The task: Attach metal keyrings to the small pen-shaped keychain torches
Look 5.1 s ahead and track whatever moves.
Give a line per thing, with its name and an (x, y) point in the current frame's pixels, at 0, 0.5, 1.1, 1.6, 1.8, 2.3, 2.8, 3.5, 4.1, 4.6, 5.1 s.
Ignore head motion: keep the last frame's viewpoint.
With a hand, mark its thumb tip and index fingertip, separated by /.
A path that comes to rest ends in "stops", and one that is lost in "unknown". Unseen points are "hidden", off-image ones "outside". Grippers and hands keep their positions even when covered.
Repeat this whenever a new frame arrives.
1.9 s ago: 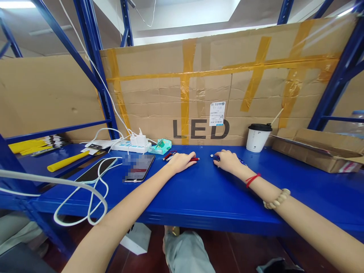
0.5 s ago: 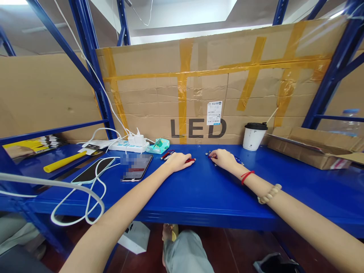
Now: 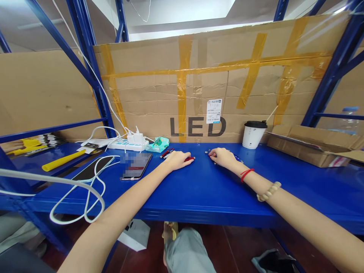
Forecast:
red pen-shaped keychain torch: (189, 159) (190, 159) (189, 154) (186, 147) (187, 141) (189, 152) (191, 156) stops
small silver torch end cap: hidden hidden hidden hidden hidden hidden (207, 159) (205, 157) (195, 155) stops
left hand: (194, 160)/(188, 159) (193, 160)/(188, 159) (190, 157)/(190, 153) (185, 150)/(188, 148) (186, 148)/(190, 145) (186, 153)/(191, 150) (196, 156)/(190, 157) stops
right hand: (213, 157)/(209, 157) (211, 156)/(210, 151) (209, 156)/(208, 154) (208, 156)/(207, 153) (209, 151)/(210, 151) (214, 162)/(213, 161) (210, 159)/(209, 160) (206, 156)/(206, 157) (197, 155)/(194, 155) stops

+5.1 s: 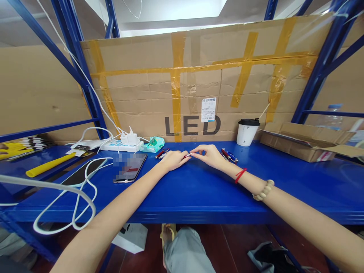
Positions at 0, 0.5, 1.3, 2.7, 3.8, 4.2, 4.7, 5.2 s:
red pen-shaped keychain torch: (187, 156) (185, 157) (184, 157) (180, 152) (180, 151) (184, 154) (184, 156) (181, 153)
left hand: (189, 158)/(185, 158) (189, 158)/(185, 159) (188, 157)/(185, 159) (185, 151)/(180, 154) (185, 149)/(181, 153) (188, 154)/(184, 157) (188, 156)/(184, 158) (186, 152)/(182, 155)
right hand: (192, 154)/(191, 154) (192, 156)/(190, 156) (191, 158)/(189, 158) (187, 170)/(181, 163) (181, 165)/(182, 165) (183, 168)/(187, 169) (188, 164)/(193, 164) (185, 161)/(184, 161)

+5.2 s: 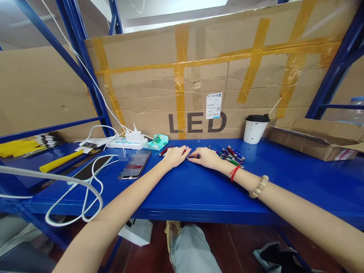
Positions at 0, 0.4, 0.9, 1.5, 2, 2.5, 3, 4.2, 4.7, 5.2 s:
right hand: (189, 159)/(188, 158) (188, 158)/(187, 158) (190, 159)/(190, 159) (190, 155)/(190, 156) (190, 153)/(190, 152) (190, 153)/(189, 154) (189, 156)/(187, 156) (191, 149)/(189, 150) stops

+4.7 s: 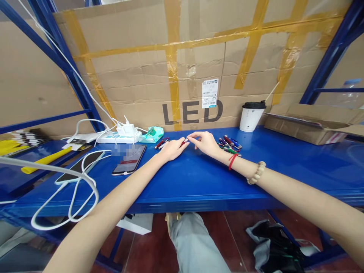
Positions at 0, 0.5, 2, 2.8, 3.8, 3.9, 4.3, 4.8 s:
left hand: (189, 143)/(185, 146) (187, 140)/(183, 143) (187, 142)/(178, 147) (187, 141)/(181, 150) (184, 137)/(178, 147) stops
right hand: (189, 138)/(187, 140) (188, 138)/(186, 140) (202, 146)/(202, 145) (194, 140)/(193, 140) (204, 123)/(201, 125) (207, 126)/(205, 127) (201, 140)/(200, 139) (203, 137)/(203, 137)

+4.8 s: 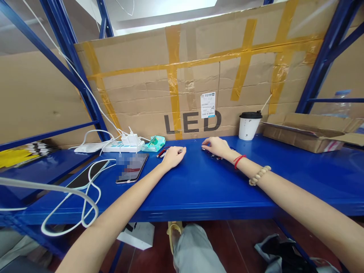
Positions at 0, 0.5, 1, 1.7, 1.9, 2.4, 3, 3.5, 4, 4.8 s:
left hand: (185, 148)/(178, 155) (185, 154)/(183, 159) (183, 152)/(184, 157) stops
right hand: (203, 146)/(203, 146) (186, 149)/(187, 144) (188, 143)/(192, 143) (208, 145)/(206, 145) (209, 146)/(208, 145) (231, 151)/(227, 150) (225, 156)/(223, 154) (222, 155)/(223, 152) (219, 154)/(220, 153) unknown

